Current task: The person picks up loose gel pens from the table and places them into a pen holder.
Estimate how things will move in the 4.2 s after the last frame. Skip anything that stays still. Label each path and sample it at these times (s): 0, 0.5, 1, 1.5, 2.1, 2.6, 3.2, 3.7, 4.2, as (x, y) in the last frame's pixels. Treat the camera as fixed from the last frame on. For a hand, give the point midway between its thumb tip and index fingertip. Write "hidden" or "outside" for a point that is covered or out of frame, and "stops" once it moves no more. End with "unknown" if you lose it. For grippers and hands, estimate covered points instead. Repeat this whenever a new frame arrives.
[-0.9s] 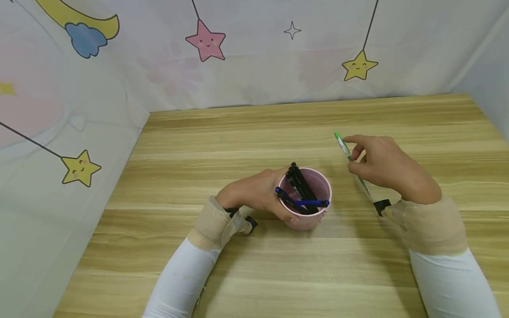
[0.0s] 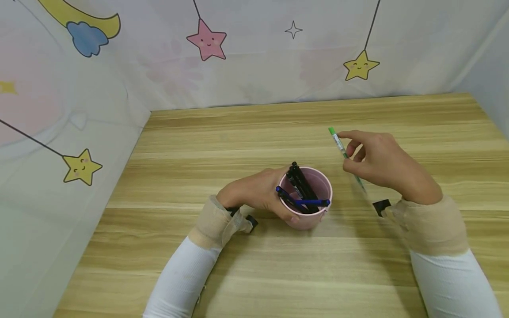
green gel pen: (348, 160) (343, 158) (340, 155) (336, 151) (338, 143) (329, 153) (304, 185) stops
right hand: (335, 149) (333, 147) (328, 146) (327, 144) (334, 135) (326, 144) (311, 160) (309, 162) unknown

